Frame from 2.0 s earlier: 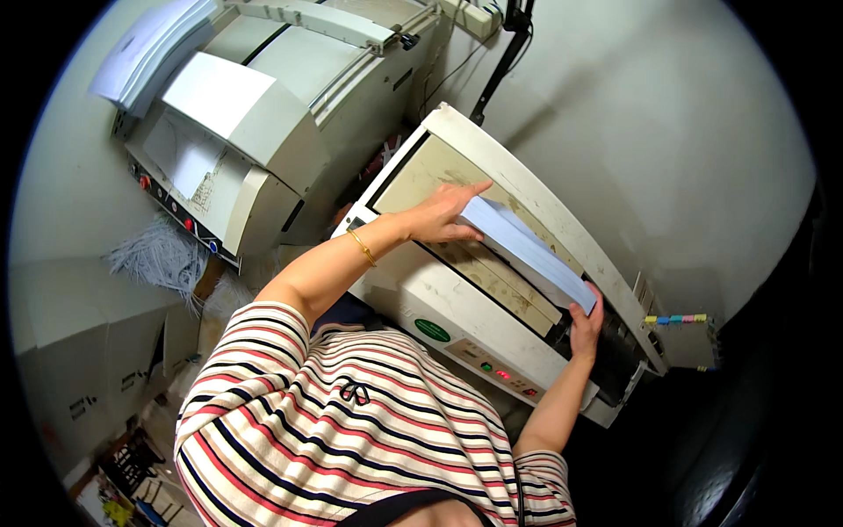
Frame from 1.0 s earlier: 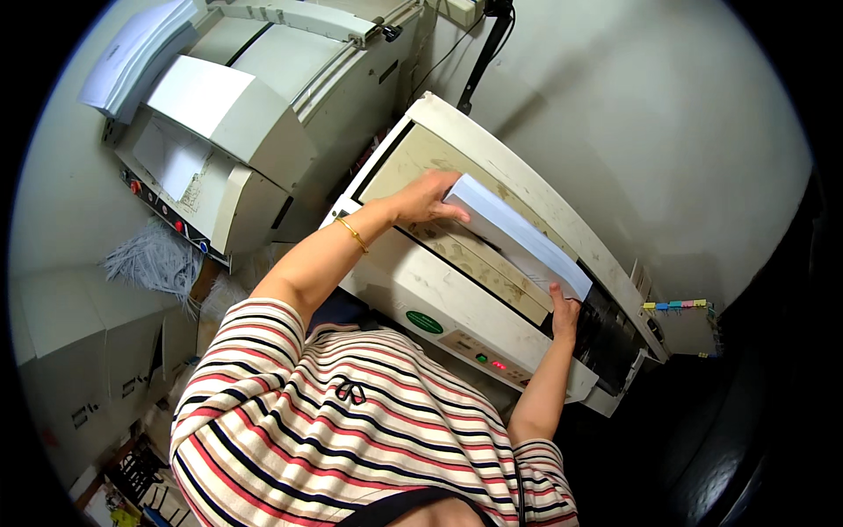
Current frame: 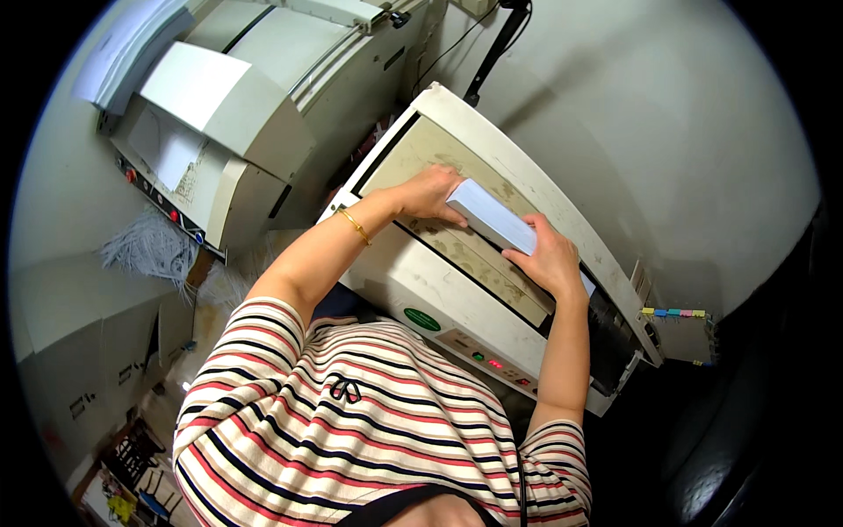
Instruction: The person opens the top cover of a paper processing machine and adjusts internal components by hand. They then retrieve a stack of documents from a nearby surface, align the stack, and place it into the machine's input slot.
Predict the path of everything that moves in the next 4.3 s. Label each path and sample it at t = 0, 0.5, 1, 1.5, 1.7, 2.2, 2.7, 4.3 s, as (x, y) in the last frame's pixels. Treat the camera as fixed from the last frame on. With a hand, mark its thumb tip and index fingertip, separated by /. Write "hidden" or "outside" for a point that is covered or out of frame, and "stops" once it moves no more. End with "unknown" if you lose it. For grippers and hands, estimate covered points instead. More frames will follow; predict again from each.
left hand: (461, 225)/(467, 197) (409, 192)/(414, 167) (442, 210)/(451, 163) (457, 218)/(465, 196) (446, 213)/(455, 190) (440, 206)/(445, 191) (443, 209)/(450, 191) (358, 243)/(348, 231)
right hand: (509, 254)/(525, 224) (520, 263)/(528, 228) (511, 254)/(520, 218) (555, 299)/(568, 279) (548, 284)/(560, 272) (546, 281)/(547, 276) (555, 289)/(569, 270) (522, 251)/(526, 213)

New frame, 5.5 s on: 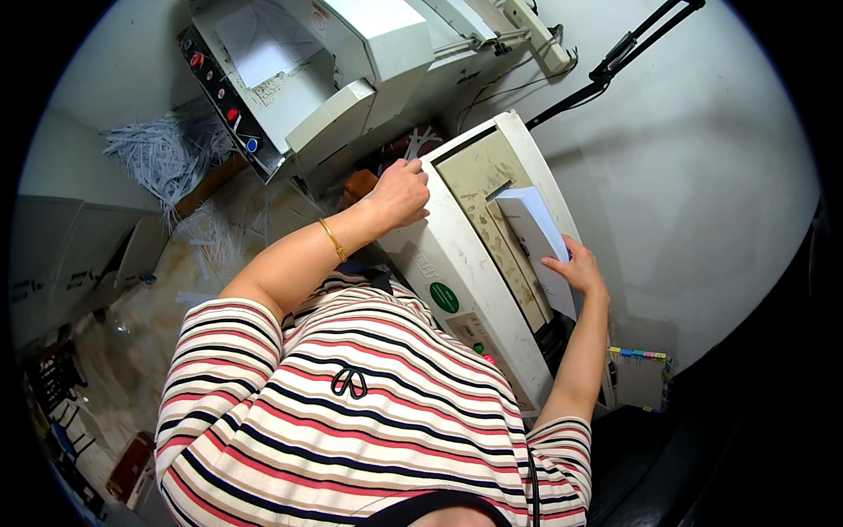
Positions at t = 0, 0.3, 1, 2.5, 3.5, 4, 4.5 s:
thick stack of white paper: (544, 244) (544, 243) (543, 243) (544, 240) (547, 245) (555, 256) (554, 261)
left hand: (423, 213)/(412, 197) (422, 213)/(412, 198) (423, 211)/(412, 198) (423, 210)/(412, 197) (415, 209)/(402, 200) (402, 200)/(387, 185) (398, 210)/(401, 205)
right hand: (546, 262)/(556, 236) (546, 262)/(557, 236) (546, 262)/(557, 236) (547, 261)/(559, 238) (547, 275)/(561, 250) (564, 316)/(590, 309) (354, 435)/(347, 442)

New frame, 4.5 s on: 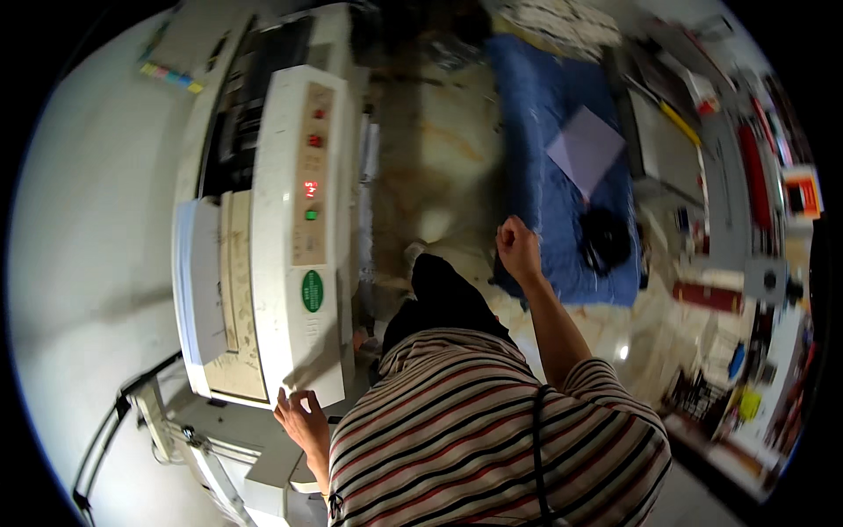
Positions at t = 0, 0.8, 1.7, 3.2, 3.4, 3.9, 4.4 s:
lavender printed cover sheet: (585, 150) (585, 150) (585, 150) (674, 240) (698, 273) (701, 255) (677, 243)
left hand: (311, 391)/(306, 393) (566, 272)/(561, 263) (555, 169)/(547, 173) (662, 211)/(668, 212) (705, 256)/(710, 256) (752, 208)/(749, 199) (720, 153)/(723, 127)
right hand: (497, 226)/(508, 230) (752, 458)/(747, 460) (626, 276)/(627, 278) (633, 309)/(653, 308) (659, 328)/(690, 334) (679, 345)/(692, 338) (721, 339)/(732, 331)

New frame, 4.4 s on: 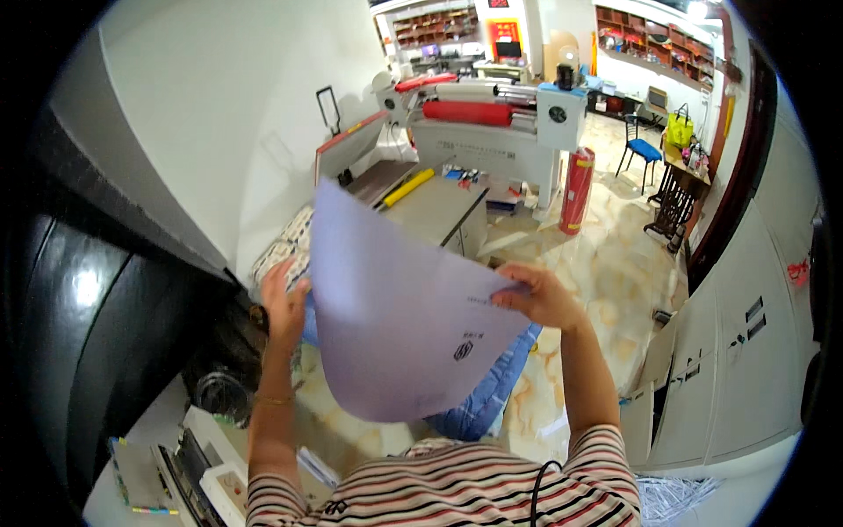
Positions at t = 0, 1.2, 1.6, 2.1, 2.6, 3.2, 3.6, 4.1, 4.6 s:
lavender printed cover sheet: (402, 329) (436, 424) (448, 419) (453, 414) (476, 378) (489, 359) (493, 359) (358, 361) (267, 401)
left hand: (307, 282)/(295, 262) (448, 373)/(442, 346) (442, 367)/(440, 350) (442, 355)/(446, 338) (444, 339)/(447, 332) (446, 329)/(450, 322) (436, 327)/(442, 323) (284, 416)/(290, 406) (232, 506)/(230, 493)
right hand: (497, 302)/(495, 281) (496, 390)/(473, 360) (497, 386)/(489, 369) (485, 371)/(494, 359) (494, 342)/(500, 331) (497, 323)/(500, 314) (489, 313)/(490, 306) (443, 286)/(445, 280) (300, 397)/(294, 408)

